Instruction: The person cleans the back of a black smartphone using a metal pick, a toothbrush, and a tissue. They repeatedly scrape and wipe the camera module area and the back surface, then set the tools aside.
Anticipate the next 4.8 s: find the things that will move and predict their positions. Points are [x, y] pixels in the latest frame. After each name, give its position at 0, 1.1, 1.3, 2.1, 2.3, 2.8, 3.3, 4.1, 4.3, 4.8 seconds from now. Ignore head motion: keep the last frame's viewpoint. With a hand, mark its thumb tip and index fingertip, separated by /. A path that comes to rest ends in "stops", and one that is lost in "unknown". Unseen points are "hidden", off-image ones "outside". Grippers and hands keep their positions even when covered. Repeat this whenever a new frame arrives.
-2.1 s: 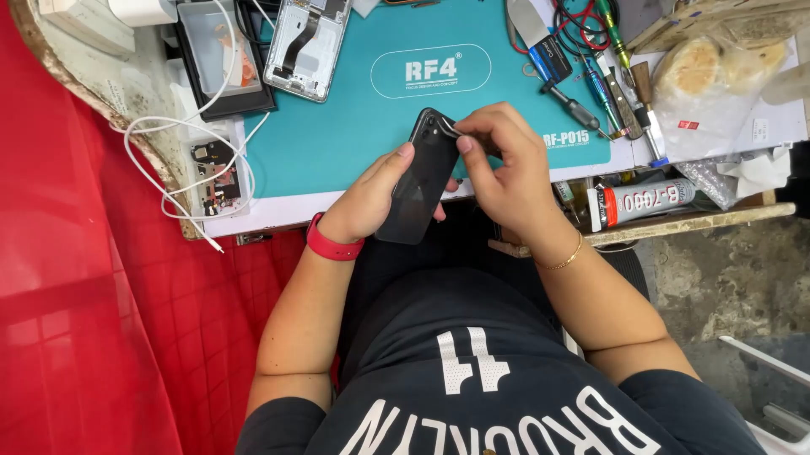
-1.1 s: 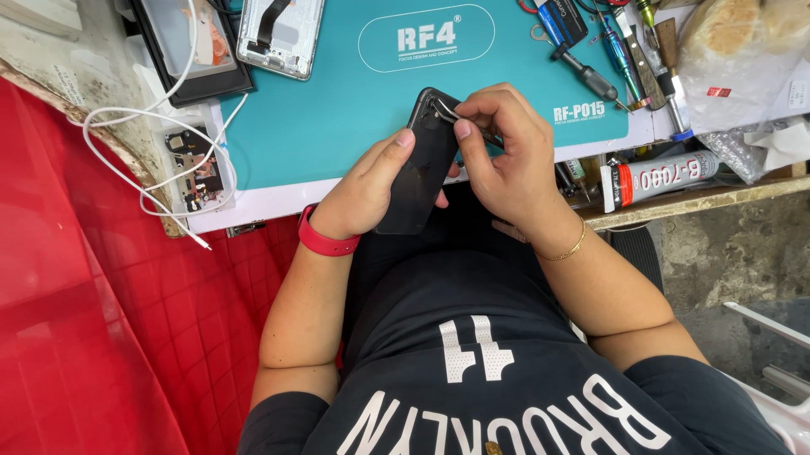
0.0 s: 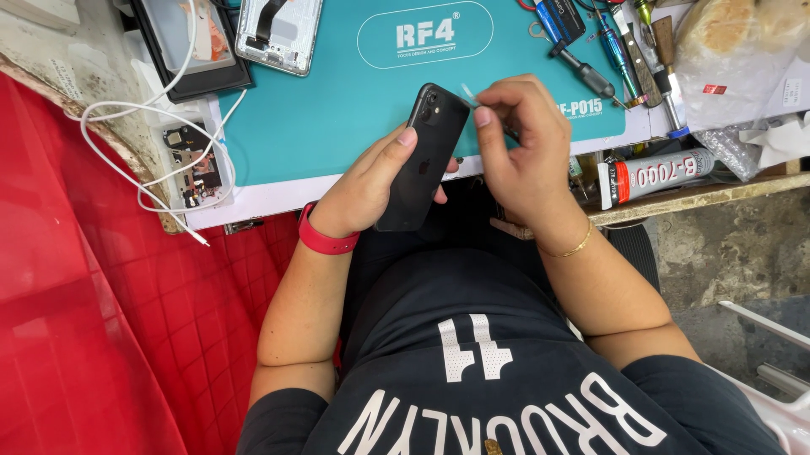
black smartphone: [423, 158] [417, 80] [419, 80] [422, 76] [423, 76] [425, 83] [424, 84] [425, 85] [424, 84] [412, 64]
curved metal tweezers: [478, 106] [491, 79] [488, 77] [487, 79] [488, 79] [491, 83] [493, 85] [484, 92] [482, 101] [474, 133]
left hand: [412, 130]/[449, 147] [410, 81]/[399, 78] [410, 81]/[398, 80] [411, 84]/[401, 87] [410, 85]/[401, 88] [415, 92]/[406, 90] [414, 92]/[406, 87] [415, 92]/[405, 88] [413, 89]/[404, 86] [412, 60]/[409, 15]
right hand: [483, 108]/[480, 102] [507, 81]/[498, 75] [503, 79]/[495, 71] [504, 81]/[495, 76] [504, 81]/[494, 76] [503, 82]/[490, 81] [512, 84]/[501, 81] [503, 88]/[491, 90] [504, 96]/[489, 101] [475, 129]/[484, 129]

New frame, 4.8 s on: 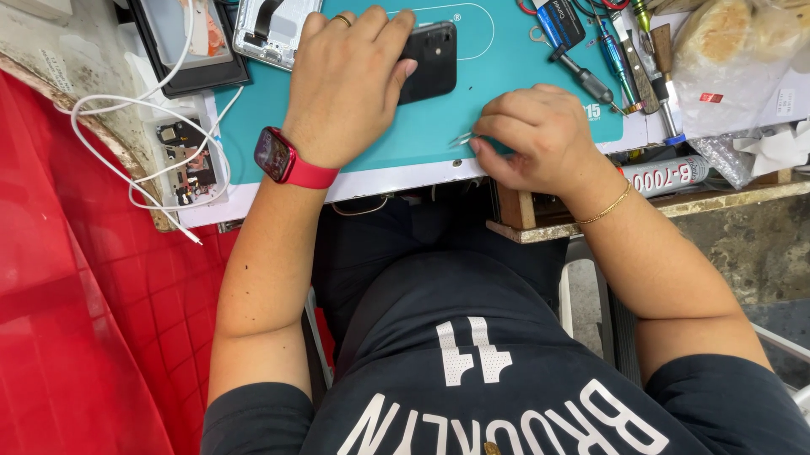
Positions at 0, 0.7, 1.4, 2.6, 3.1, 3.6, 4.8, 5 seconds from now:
black smartphone: [410, 66] [405, 67] [392, 60] [409, 75] [410, 75] [411, 77] [401, 81] [403, 110]
curved metal tweezers: [471, 136] [481, 58] [450, 84] [482, 69] [481, 69] [476, 77] [490, 51] [486, 66]
left hand: [410, 61]/[408, 16] [426, 78]/[405, 29] [425, 87]/[413, 71] [418, 84]/[412, 35] [418, 84]/[414, 37] [418, 84]/[414, 38] [440, 121]/[411, 16] [444, 165]/[418, 41]
right hand: [472, 133]/[480, 133] [490, 58]/[482, 58] [462, 87]/[456, 78] [491, 71]/[484, 69] [486, 68]/[482, 70] [476, 72]/[478, 84] [498, 52]/[487, 43] [495, 67]/[482, 57]

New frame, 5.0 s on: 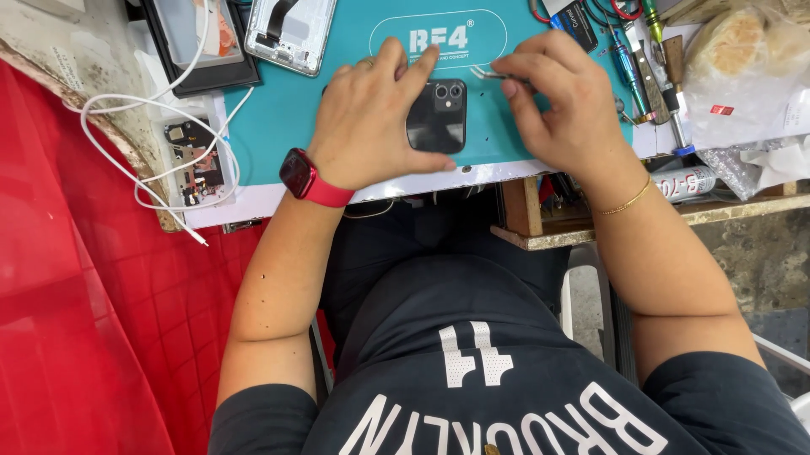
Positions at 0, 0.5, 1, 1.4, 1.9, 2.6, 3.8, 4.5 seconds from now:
curved metal tweezers: [501, 76] [485, 106] stops
left hand: [454, 172]/[433, 49] [453, 175]/[422, 102] [453, 176]/[424, 99] [455, 174]/[426, 93] [456, 171]/[421, 103] [460, 168]/[418, 112] [461, 164]/[411, 126] [460, 164]/[415, 125]
right hand: [511, 77]/[497, 66] [496, 106]/[485, 97] stops

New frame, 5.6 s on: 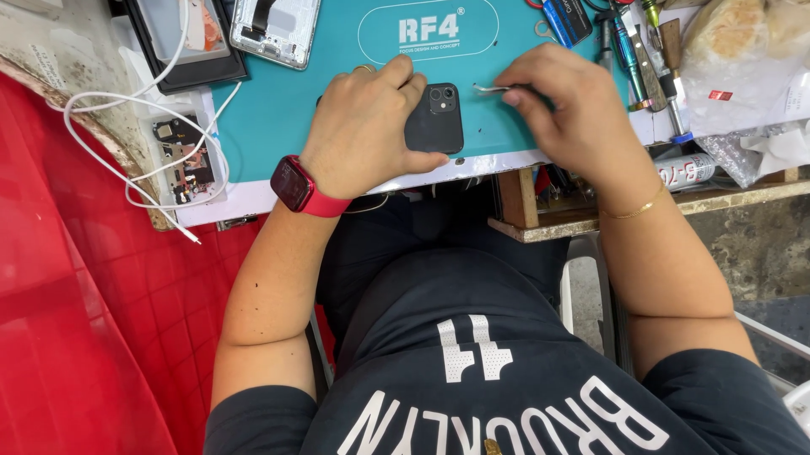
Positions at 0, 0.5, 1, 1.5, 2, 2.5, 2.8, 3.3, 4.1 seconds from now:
black smartphone: [413, 120] [412, 120] [413, 121] [412, 120] [415, 119] [411, 100] stops
curved metal tweezers: [501, 88] [476, 93] [475, 94] [474, 96] [471, 88] [495, 84] [489, 82] stops
grey precision screwdriver: [605, 53] [601, 72] stops
left hand: [447, 161]/[413, 91] [447, 162]/[415, 90] [447, 162]/[413, 92] [448, 162]/[414, 90] [451, 160]/[414, 94] [452, 138]/[416, 63] [457, 131]/[419, 64] stops
right hand: [507, 89]/[499, 84] [482, 90]/[473, 88] [480, 89]/[475, 86] [481, 90]/[477, 87] [485, 85]/[476, 83] [506, 86]/[502, 81] [499, 85]/[497, 82] stops

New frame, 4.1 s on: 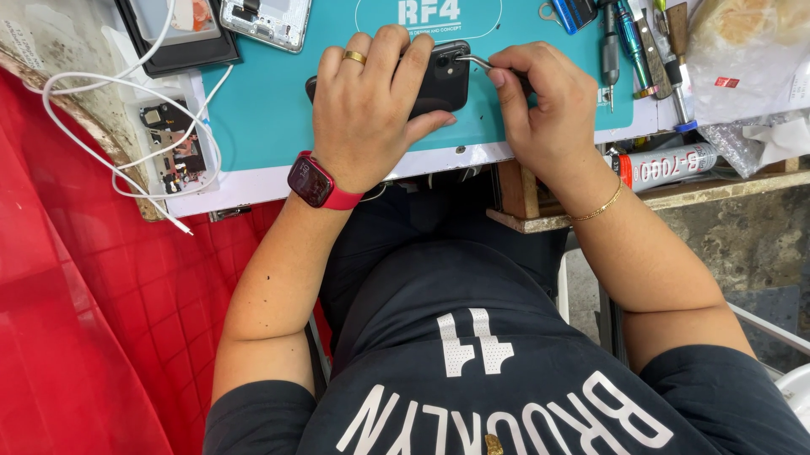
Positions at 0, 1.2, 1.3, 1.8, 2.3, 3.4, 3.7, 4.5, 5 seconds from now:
black smartphone: [413, 82] [412, 80] [411, 80] [410, 80] [411, 80] [410, 81] [407, 108] stops
curved metal tweezers: [487, 66] [528, 58] [507, 63] [481, 53] [477, 52] [501, 58] [482, 74] [443, 73] [442, 73]
left hand: [458, 119]/[417, 47] [456, 119]/[419, 35] [454, 119]/[418, 36] [455, 119]/[418, 38] [458, 119]/[415, 41] [452, 109]/[409, 14] [446, 131]/[389, 43] [447, 133]/[389, 51] [445, 133]/[389, 51]
right hand: [497, 66]/[494, 68] [557, 60]/[539, 55] [541, 59]/[517, 58] [516, 49]/[493, 48] [522, 49]/[489, 50] [505, 65]/[500, 50] [489, 83]/[489, 83] [449, 79]/[452, 86] [448, 80]/[451, 87]

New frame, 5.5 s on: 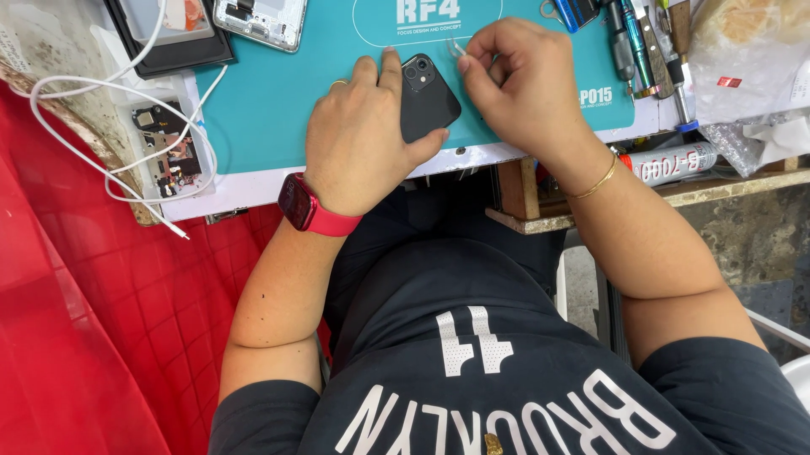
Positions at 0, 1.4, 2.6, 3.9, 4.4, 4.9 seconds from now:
black smartphone: [406, 109] [416, 94] stops
curved metal tweezers: [461, 52] [482, 77] [477, 75] [502, 62] [487, 60] [491, 47]
left hand: [447, 133]/[388, 48] [445, 130]/[433, 41] [446, 131]/[431, 39] [447, 134]/[427, 37] [451, 124]/[413, 32] [451, 123]/[414, 34]
right hand: [466, 60]/[473, 66] [502, 78]/[487, 73] [496, 76]/[483, 74] [524, 64]/[512, 66] [504, 65]/[494, 54] [519, 58]/[492, 54]

